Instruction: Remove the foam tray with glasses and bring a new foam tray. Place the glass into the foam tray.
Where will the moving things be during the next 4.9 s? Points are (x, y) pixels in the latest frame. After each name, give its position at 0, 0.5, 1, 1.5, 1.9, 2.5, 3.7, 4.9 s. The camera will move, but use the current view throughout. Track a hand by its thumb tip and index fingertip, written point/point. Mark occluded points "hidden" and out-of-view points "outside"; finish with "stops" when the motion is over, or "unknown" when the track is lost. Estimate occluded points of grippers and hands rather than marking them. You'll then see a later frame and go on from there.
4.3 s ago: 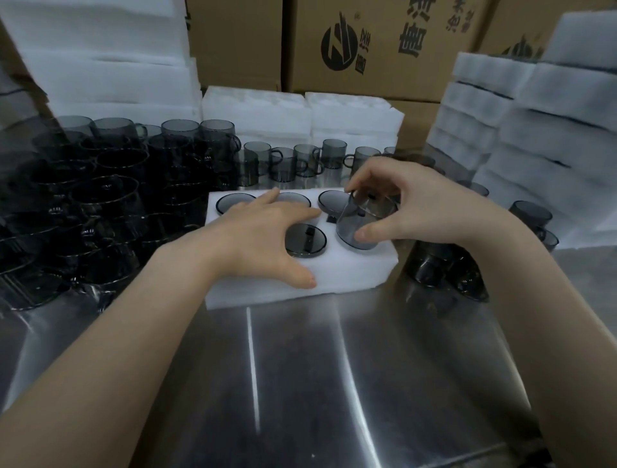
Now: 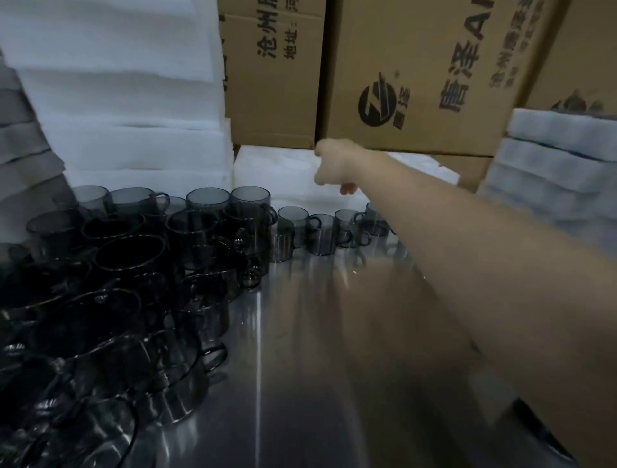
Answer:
smoky glass mug: (280, 241) (280, 241) (280, 241) (280, 241) (280, 241) (276, 242) (299, 268) (331, 276)

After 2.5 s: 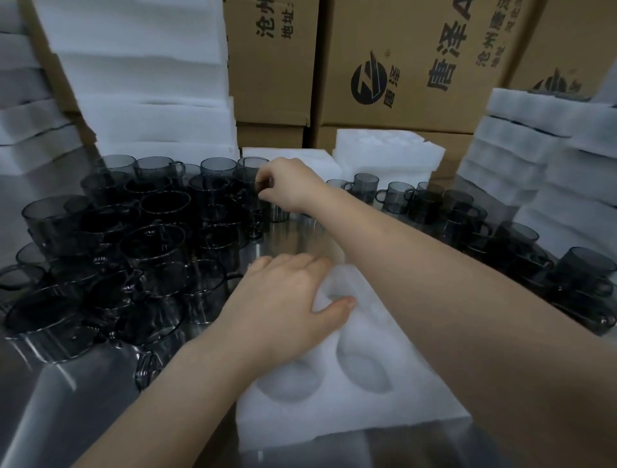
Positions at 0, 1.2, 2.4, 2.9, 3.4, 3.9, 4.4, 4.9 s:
smoky glass mug: (276, 205) (295, 219) (320, 225) (318, 215) (319, 200) (323, 225) (310, 210) (321, 210)
left hand: (354, 290)/(340, 268) (323, 249)/(312, 206) (344, 256)/(335, 209) (351, 245)/(317, 202) (336, 234)/(303, 189) (341, 259)/(341, 198) (338, 240)/(321, 196) (345, 243)/(327, 198)
right hand: (264, 191)/(258, 192) (303, 227)/(301, 211) (310, 223)/(340, 215) (354, 186)/(328, 199) (343, 190)/(319, 189) (335, 194)/(344, 210) (334, 217)/(318, 192) (341, 181)/(330, 207)

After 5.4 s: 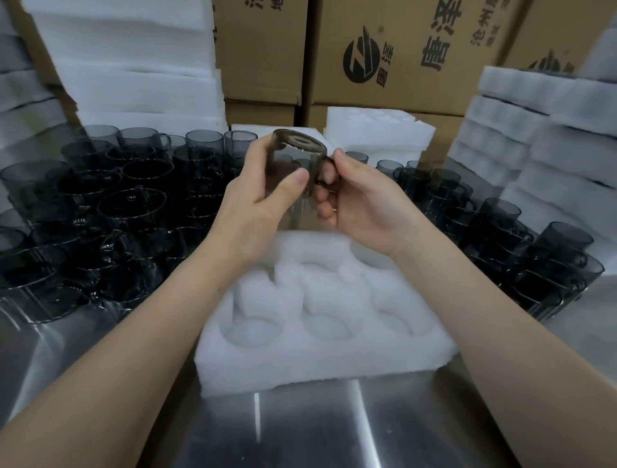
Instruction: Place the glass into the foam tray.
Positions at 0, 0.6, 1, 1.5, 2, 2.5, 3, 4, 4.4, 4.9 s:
smoky glass mug: (295, 164) (304, 171) (303, 166) (310, 180) (318, 180) (320, 186) (317, 185) (304, 182) (303, 179) (297, 183)
left hand: (303, 170)/(292, 144) (314, 178)/(302, 157) (297, 170)/(288, 129) (323, 211)/(315, 146) (316, 216)/(315, 151) (332, 221)/(322, 151) (335, 218)/(318, 144) (328, 213)/(306, 144) (324, 201)/(301, 143) (328, 207)/(304, 151)
right hand: (330, 153)/(327, 183) (342, 137)/(357, 190) (325, 154)/(321, 161) (316, 158)/(296, 161) (331, 146)/(301, 167) (335, 151)/(308, 168) (329, 146)/(295, 167) (308, 171)/(297, 153) (326, 158)/(300, 158) (305, 177)/(300, 163)

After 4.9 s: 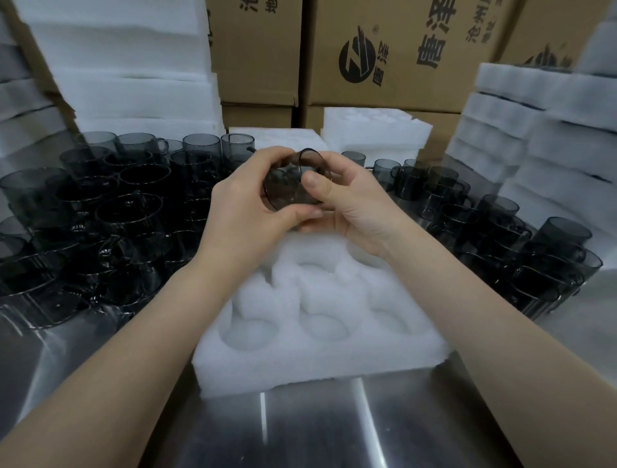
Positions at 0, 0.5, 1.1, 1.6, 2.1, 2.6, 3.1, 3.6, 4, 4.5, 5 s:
smoky glass mug: (292, 184) (295, 173) (271, 162) (298, 190) (307, 184) (297, 190) (290, 190) (245, 242) (247, 233) (245, 248) (257, 253)
left hand: (324, 207)/(298, 153) (302, 171)/(296, 146) (267, 145)/(279, 161) (335, 214)/(302, 142) (285, 166)/(300, 139) (325, 187)/(297, 170) (256, 142)/(292, 160) (202, 165)/(249, 188) (198, 165)/(247, 180) (201, 166)/(249, 178) (248, 187)/(269, 186)
right hand: (299, 178)/(295, 164) (320, 154)/(309, 171) (316, 160)/(305, 161) (305, 155)/(283, 180) (315, 147)/(287, 181) (306, 151)/(276, 185) (288, 166)/(275, 172) (212, 249)/(229, 226) (213, 244)/(237, 219) (216, 248)/(238, 228) (290, 192)/(293, 204)

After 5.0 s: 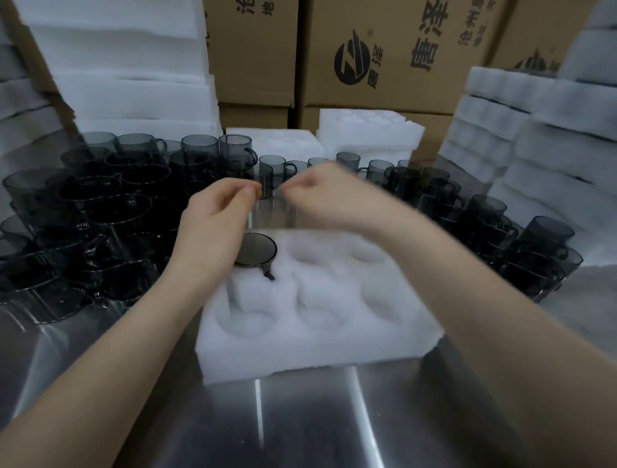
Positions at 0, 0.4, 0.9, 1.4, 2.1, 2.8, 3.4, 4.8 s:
smoky glass mug: (448, 218) (453, 217) (332, 176) (300, 189) (298, 191) (304, 202) (288, 201) (288, 190)
left hand: (247, 187)/(267, 187) (281, 231)/(284, 236) (319, 224)/(291, 169) (309, 218)/(304, 172) (301, 214)/(298, 172) (320, 220)/(295, 180) (302, 225)/(300, 176) (307, 208)/(282, 163)
right hand: (287, 192)/(289, 203) (455, 227)/(460, 222) (341, 175)/(341, 179) (297, 209)/(300, 177) (315, 194)/(298, 173) (337, 156)/(313, 171) (301, 199)/(301, 172) (314, 169)/(314, 204)

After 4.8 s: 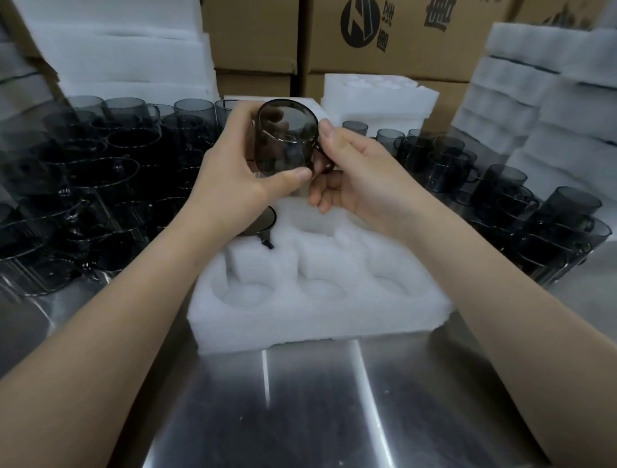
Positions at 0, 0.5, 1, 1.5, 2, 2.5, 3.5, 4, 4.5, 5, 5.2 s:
smoky glass mug: (286, 138) (280, 134) (285, 140) (298, 136) (307, 148) (326, 150) (318, 148) (327, 158) (292, 136) (307, 173) (315, 199)
left hand: (310, 172)/(282, 122) (293, 134)/(285, 137) (309, 154)/(288, 132) (299, 148)/(281, 107) (330, 183)/(316, 111) (336, 190)/(315, 119) (336, 193)/(316, 107) (336, 204)/(323, 118) (298, 135)/(276, 94) (282, 127)/(285, 172) (273, 141)/(288, 161)
right hand: (318, 128)/(317, 168) (317, 145)/(306, 161) (320, 124)/(330, 168) (319, 126)/(305, 121) (310, 129)/(295, 123) (343, 114)/(306, 118) (336, 112)/(288, 144) (331, 133)/(315, 130) (333, 147)/(318, 88) (294, 171)/(292, 134) (290, 197)/(287, 172)

